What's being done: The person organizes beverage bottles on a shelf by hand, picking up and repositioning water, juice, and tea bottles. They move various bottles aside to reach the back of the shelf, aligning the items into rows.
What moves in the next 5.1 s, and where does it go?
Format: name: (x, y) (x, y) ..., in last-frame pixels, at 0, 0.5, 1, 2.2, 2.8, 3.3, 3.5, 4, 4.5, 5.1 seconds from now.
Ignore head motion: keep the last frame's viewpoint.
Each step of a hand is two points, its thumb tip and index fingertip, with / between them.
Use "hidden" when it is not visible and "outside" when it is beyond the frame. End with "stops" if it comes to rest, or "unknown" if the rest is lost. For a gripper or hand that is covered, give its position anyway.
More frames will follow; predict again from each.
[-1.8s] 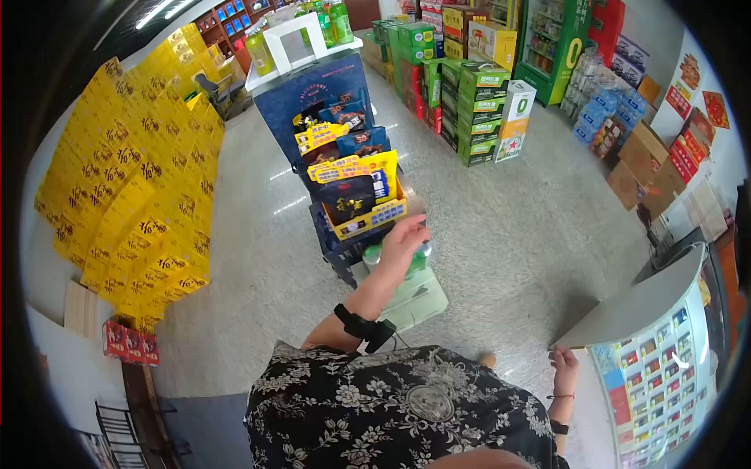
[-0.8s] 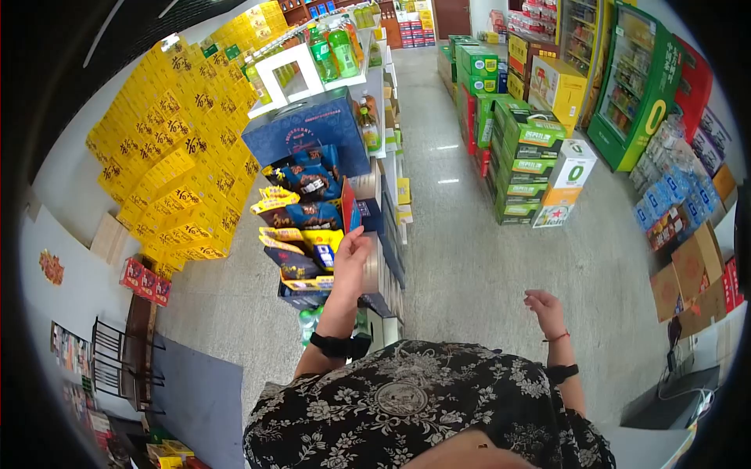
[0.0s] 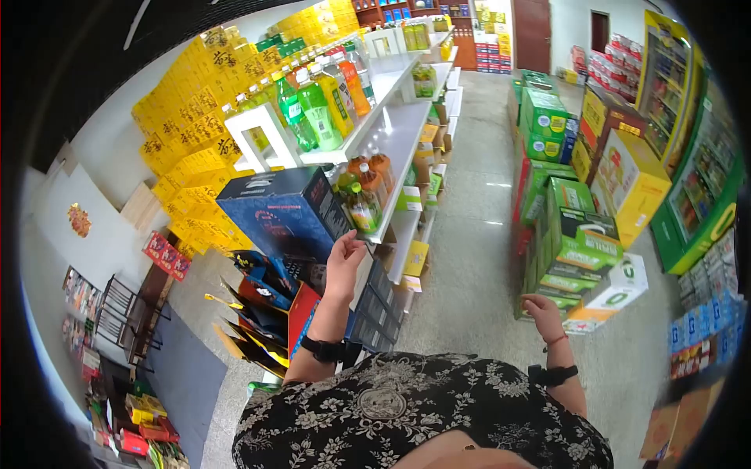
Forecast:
green-capped water bottle: (361, 75) (361, 75) (361, 75) (372, 60) (405, 39) (401, 40) (402, 40) (400, 40) (401, 40) (406, 44)
left hand: (363, 248)/(355, 232) (360, 195)/(348, 185) (381, 116)/(370, 108) (375, 91)/(367, 87) (377, 79)/(369, 76) (369, 74)/(362, 76) (367, 77)/(361, 80) (367, 80)/(361, 85) (370, 81)/(364, 83) (369, 76)/(361, 69)
right hand: (526, 303)/(522, 299) (449, 181)/(445, 180) (406, 105)/(402, 100) (383, 75)/(374, 71) (407, 49)/(408, 47) (403, 48)/(402, 47) (404, 49)/(403, 47) (404, 51)/(402, 48) (404, 51)/(402, 48) (409, 55)/(409, 52)

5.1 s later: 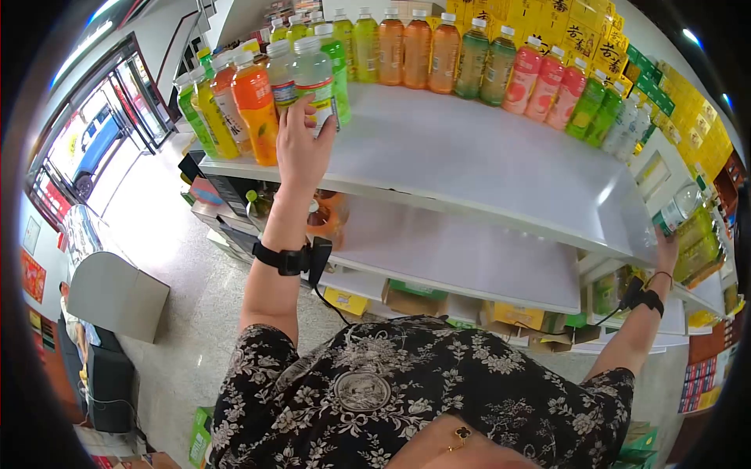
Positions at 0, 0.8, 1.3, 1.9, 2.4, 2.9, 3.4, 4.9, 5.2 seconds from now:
orange juice bottle: (257, 110) (248, 92) (268, 92) (557, 114) (638, 163) (650, 169) stops
clear bottle with green and red label: (315, 84) (308, 78) (393, 81) (665, 191) (680, 198) (679, 195) (679, 197) (673, 188) (672, 186)
left hand: (331, 121)/(313, 97) (268, 120)/(231, 108) (283, 116)/(256, 108) (558, 142)/(541, 110) (637, 191)/(621, 158) (652, 194)/(640, 166) (651, 196)/(643, 174) stops
right hand: (660, 225)/(667, 223) (291, 109)/(323, 83) (380, 112)/(399, 91) (650, 196)/(659, 192) (662, 209)/(676, 214) (658, 215)/(673, 216) (660, 215)/(673, 216) (650, 208)/(668, 209) (648, 205)/(666, 208)

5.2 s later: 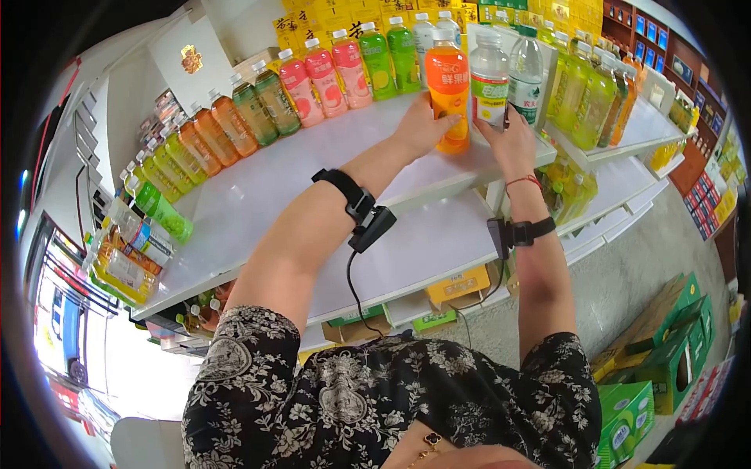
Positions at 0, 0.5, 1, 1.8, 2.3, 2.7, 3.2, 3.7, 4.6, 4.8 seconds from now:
orange juice bottle: (448, 91) (498, 84) stops
clear bottle with green and red label: (489, 84) (528, 83) stops
clear bottle with blue label: (142, 232) (142, 232) (142, 232) (169, 206) (175, 193) (204, 180) (341, 112) (390, 96) (369, 101) (369, 101)
green grape drink bottle: (161, 211) (161, 211) (161, 211) (190, 189) (335, 123) (447, 93) (453, 90) (449, 89) (443, 96) (443, 96)
left hand: (458, 117)/(449, 96) (308, 197)/(296, 150) (162, 249)/(139, 236) (185, 226)/(154, 221) (195, 214)/(178, 219) (224, 198)/(211, 199) (359, 143)/(340, 133) (409, 131)/(385, 122) (147, 270)/(131, 264) (147, 278)/(132, 270)
right hand: (478, 123)/(508, 106) (468, 127)/(491, 111) (217, 197)/(222, 173) (198, 207)/(202, 185) (336, 148)/(343, 121) (434, 115)/(445, 96) (442, 114)/(460, 94) (439, 125)/(460, 107) (302, 157)/(299, 130) (181, 254)/(179, 227)

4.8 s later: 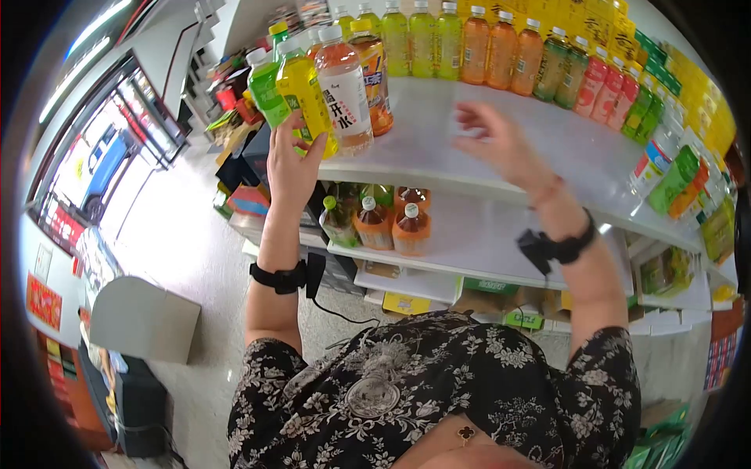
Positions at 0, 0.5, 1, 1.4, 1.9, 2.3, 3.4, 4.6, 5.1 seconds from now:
white-label water bottle: (344, 94) (341, 77) (449, 86) (628, 141) (637, 144) (631, 146) (634, 144) (654, 194) (622, 162)
brown iced tea bottle: (373, 82) (373, 82) (373, 82) (373, 82) (373, 82) (373, 82) (418, 78) (626, 141) (626, 138)
left hand: (322, 138)/(299, 114) (335, 145)/(328, 119) (399, 150)/(395, 115) (495, 148)/(494, 112) (408, 125)/(401, 93) (347, 124)/(335, 92) (462, 46)/(427, 36) (647, 126)/(623, 99) (313, 46)/(274, 39)
right hand: (453, 143)/(458, 110) (333, 118)/(372, 97) (448, 119)/(470, 98) (619, 157)/(633, 151) (626, 156)/(638, 154) (620, 154)/(630, 152) (623, 163)/(634, 150) (644, 209)/(653, 192) (614, 182)/(619, 160)

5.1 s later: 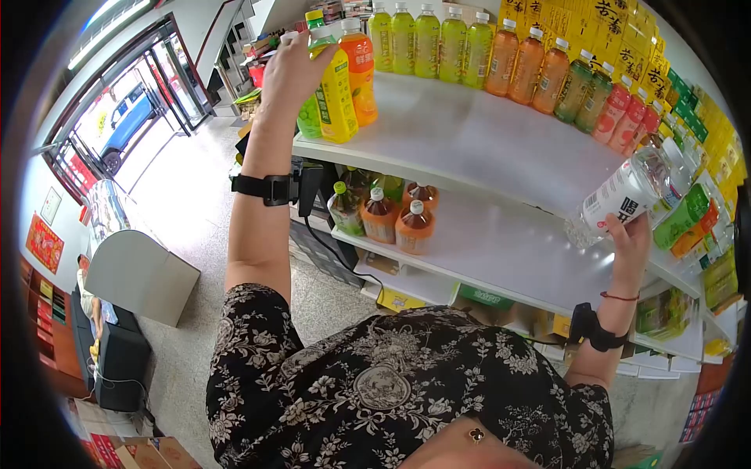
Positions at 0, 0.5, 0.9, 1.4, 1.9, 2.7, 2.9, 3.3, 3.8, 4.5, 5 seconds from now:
white-label water bottle: (621, 196) (613, 210) (635, 234) (612, 191) (508, 101) stops
yellow drink bottle: (333, 89) (408, 88) (573, 147) (589, 147) stops
green grape drink bottle: (309, 117) (309, 117) (309, 117) (309, 117) (287, 80) (436, 82) (452, 85) stops
orange juice bottle: (359, 75) (359, 75) (359, 75) (359, 75) (359, 75) (359, 75) (359, 75) (359, 75) (350, 78) (345, 75) (341, 72)
left hand: (337, 46)/(303, 34) (439, 32)/(410, 23) (612, 106)/(602, 93) (619, 97)/(603, 92) (301, 88)/(272, 83) (441, 120)/(418, 105) (459, 120)/(433, 104) (333, 93)/(313, 80) (331, 110)/(332, 98) (321, 120)/(317, 104) (323, 121)/(318, 104)
right hand: (610, 214)/(620, 193) (598, 227)/(612, 206) (614, 254)/(631, 236) (594, 211)/(609, 191) (493, 120)/(513, 110) (496, 162)/(512, 138) (494, 171)/(502, 148) (485, 186)/(489, 170) (358, 106)/(387, 82) (342, 119)/(368, 101) (335, 121)/(367, 101)

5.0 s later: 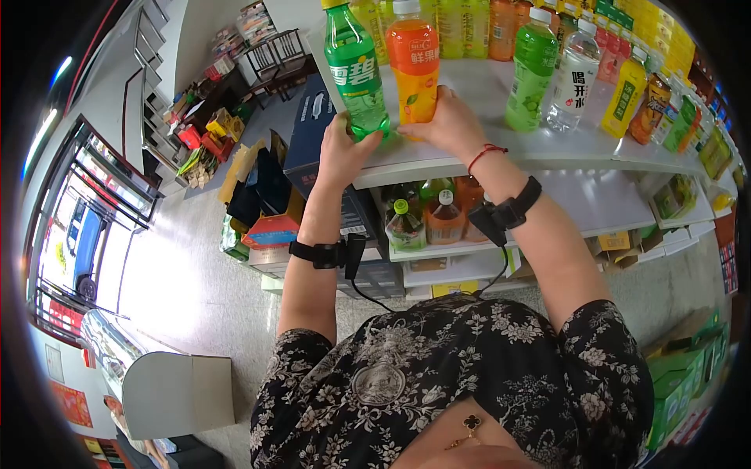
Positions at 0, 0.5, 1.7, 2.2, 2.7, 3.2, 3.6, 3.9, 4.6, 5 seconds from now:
white-label water bottle: (574, 79) (574, 79) (574, 79) (574, 79) (574, 79) (574, 79) (574, 79) (556, 72) (528, 69) (525, 70)
green grape drink bottle: (530, 73) (530, 73) (526, 70) (491, 68) (482, 70) (476, 67) (489, 70) stops
orange juice bottle: (414, 66) (415, 66) (420, 75) (424, 70) (425, 70) (422, 71) (431, 69) stops
left hand: (378, 135)/(353, 117) (385, 133)/(361, 118) (432, 141)/(400, 114) (442, 128)/(406, 108) (443, 129)/(408, 109) (441, 129)/(404, 109) (476, 137)/(457, 115) (503, 136)/(484, 119) (501, 128)/(475, 116) (498, 128)/(476, 117)
right hand: (405, 129)/(429, 97) (400, 131)/(433, 99) (513, 114)/(533, 100) (486, 119)/(502, 96) (478, 122)/(496, 97) (476, 124)/(495, 100) (580, 114)/(603, 94) (553, 113)/(559, 95) (532, 115)/(532, 94) (530, 119)/(531, 96)

